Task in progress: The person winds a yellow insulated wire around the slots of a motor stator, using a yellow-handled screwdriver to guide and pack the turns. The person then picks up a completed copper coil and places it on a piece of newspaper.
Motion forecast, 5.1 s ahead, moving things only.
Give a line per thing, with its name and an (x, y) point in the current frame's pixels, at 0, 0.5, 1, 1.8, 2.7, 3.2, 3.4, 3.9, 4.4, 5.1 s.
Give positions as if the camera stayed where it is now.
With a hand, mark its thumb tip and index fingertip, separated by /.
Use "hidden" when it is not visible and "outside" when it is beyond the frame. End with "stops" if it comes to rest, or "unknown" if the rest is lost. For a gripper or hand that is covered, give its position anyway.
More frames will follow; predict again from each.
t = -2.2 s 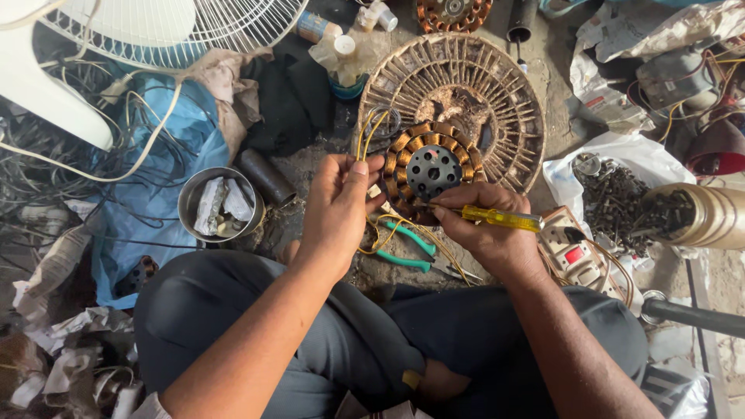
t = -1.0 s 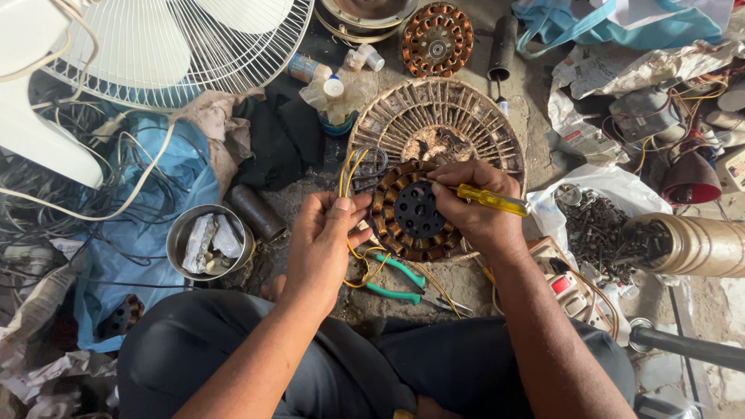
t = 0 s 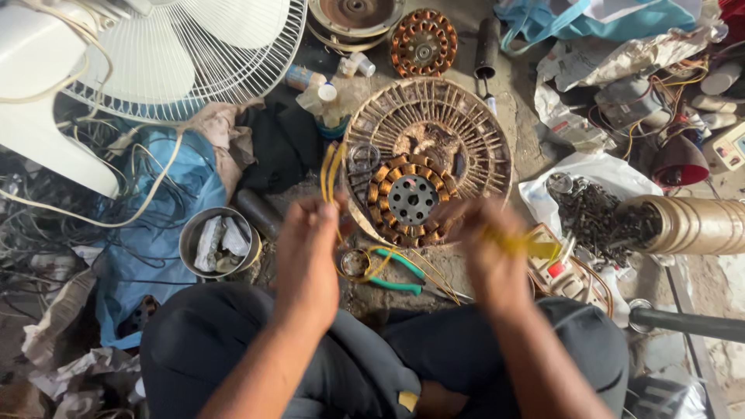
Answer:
yellow-handled screwdriver: (512, 241) (417, 342) (592, 223) (542, 216) (537, 212) stops
yellow insulated wire: (326, 198) (381, 255) (383, 250) (386, 250) (387, 245) (382, 246) stops
yellow insulated wire: (332, 192) (372, 255) (537, 181) (493, 183) stops
left hand: (328, 207)/(335, 207) (377, 268)/(381, 267) (381, 251)/(377, 254) (386, 259)/(381, 260) (387, 254)/(382, 254) (381, 254)/(376, 256) stops
right hand: (453, 224)/(443, 218) (390, 304)/(389, 294) (550, 199)/(543, 184) (508, 202)/(496, 186) stops

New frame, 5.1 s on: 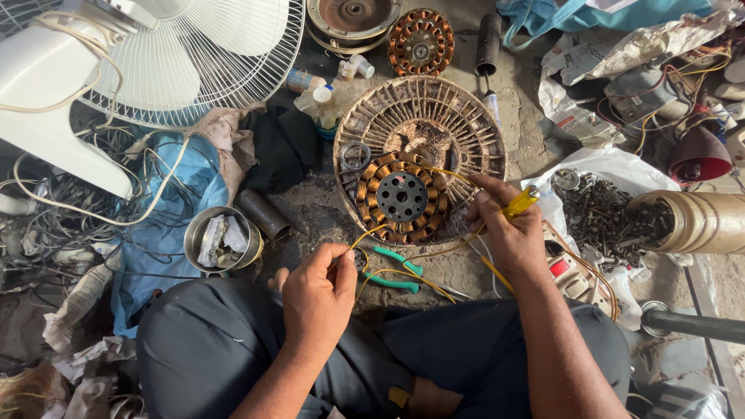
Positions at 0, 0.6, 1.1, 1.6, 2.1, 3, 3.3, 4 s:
yellow insulated wire: (353, 246) (375, 235) (376, 235) (365, 228) (369, 231) stops
left hand: (350, 255)/(348, 257) (373, 240)/(368, 239) (375, 238)/(371, 235) (367, 235)/(363, 236) (370, 238)/(366, 237) stops

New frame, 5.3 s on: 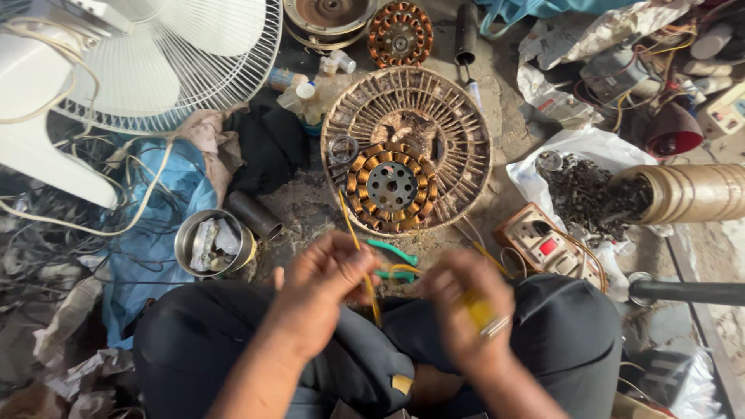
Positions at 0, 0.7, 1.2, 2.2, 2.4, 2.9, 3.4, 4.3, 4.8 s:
yellow-handled screwdriver: (480, 312) (547, 244) (483, 238) (481, 198) (473, 200) (472, 195) stops
yellow insulated wire: (355, 239) (330, 170) (344, 167) (312, 173) stops
yellow insulated wire: (405, 270) (337, 163) (350, 148) (319, 168) stops
left hand: (363, 254)/(365, 254) (332, 173)/(338, 169) (345, 171)/(356, 169) (313, 178)/(323, 173) stops
right hand: (440, 281)/(440, 254) (535, 220)/(486, 233) (465, 204)/(454, 196) (441, 196)/(446, 196) (433, 200)/(438, 201) (432, 198)/(436, 200) (434, 197)/(436, 196) (436, 193)/(436, 190) (434, 198)/(436, 197)

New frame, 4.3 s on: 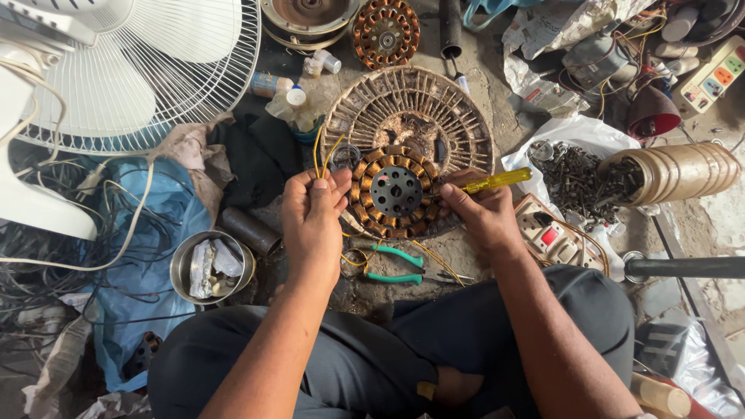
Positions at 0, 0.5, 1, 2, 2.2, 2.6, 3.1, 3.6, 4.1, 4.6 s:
yellow-handled screwdriver: (483, 184) (482, 182) (477, 182) (475, 190) (485, 193) (410, 309) (566, 231) (518, 195) stops
yellow insulated wire: (318, 177) (314, 175) (313, 176) (311, 182) (313, 186) (365, 245) (307, 193) (346, 151) (344, 147) (340, 146)
yellow insulated wire: (324, 171) (320, 169) (319, 170) (317, 176) (319, 180) (373, 239) (519, 201) (474, 189) stops
left hand: (321, 179)/(328, 173) (318, 180)/(327, 174) (316, 181)/(324, 176) (315, 186)/(324, 181) (315, 189)/(324, 184) (370, 255)/(376, 250) (305, 205)/(299, 193) (338, 155)/(333, 156) stops
right hand: (445, 185)/(444, 182) (444, 190)/(445, 189) (442, 186)/(441, 184) (440, 194)/(440, 192) (454, 189)/(454, 189) (390, 287)/(387, 269) (529, 224)/(525, 212) (488, 199)/(477, 191) stops

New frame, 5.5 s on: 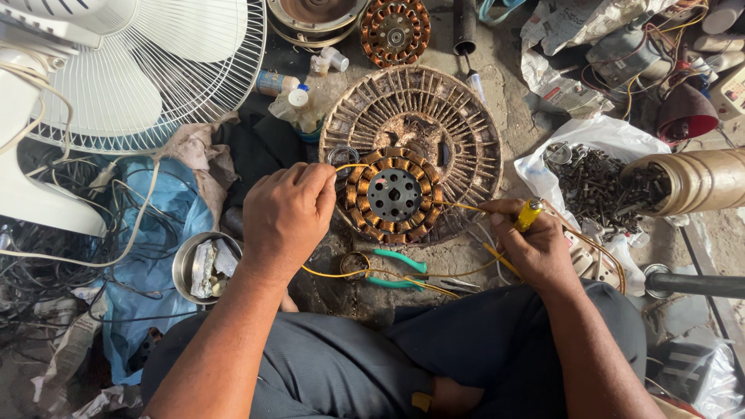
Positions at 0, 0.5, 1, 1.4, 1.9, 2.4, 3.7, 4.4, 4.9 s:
yellow-handled screwdriver: (526, 216) (525, 221) (526, 222) (528, 220) (532, 221) (532, 225) (503, 278) stops
yellow insulated wire: (338, 169) (338, 169) (360, 163) (381, 159) (375, 160) (374, 159) (389, 184) (385, 193) (384, 196)
yellow insulated wire: (480, 209) (480, 212) (480, 213) (482, 213) (482, 213) (481, 214) (469, 233) stops
left hand: (330, 175)/(325, 177) (327, 175)/(322, 174) (353, 168)/(347, 167) (368, 175)/(367, 164) (367, 180)/(366, 160) (367, 181)/(366, 161) (377, 193)/(374, 181) (378, 206)/(375, 194) (373, 208)/(372, 196)
right hand: (497, 218)/(483, 210) (496, 222)/(482, 213) (496, 223)/(484, 214) (497, 223)/(487, 215) (499, 222)/(487, 214) (499, 224)/(486, 217) (492, 249)/(478, 227) stops

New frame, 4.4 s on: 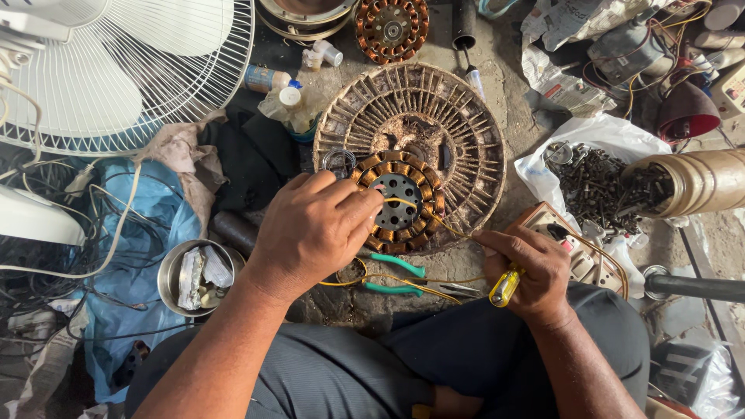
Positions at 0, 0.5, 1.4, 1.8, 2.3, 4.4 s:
yellow-handled screwdriver: (508, 284) (509, 283) (510, 281) (508, 280) (511, 278) (557, 212)
yellow insulated wire: (384, 200) (383, 203) (363, 164) (372, 162) (337, 173) (330, 311)
yellow insulated wire: (469, 237) (470, 239) (471, 237) (470, 238) (476, 236) (356, 321)
left hand: (378, 213)/(374, 201) (372, 215)/(371, 203) (357, 176)/(351, 168) (367, 175)/(361, 167) (330, 181)/(324, 182) (300, 266)/(308, 268)
right hand: (494, 248)/(481, 230) (495, 249)/(481, 230) (498, 249)/(483, 231) (495, 250)/(480, 230) (498, 248)/(486, 229) (543, 227)/(560, 231)

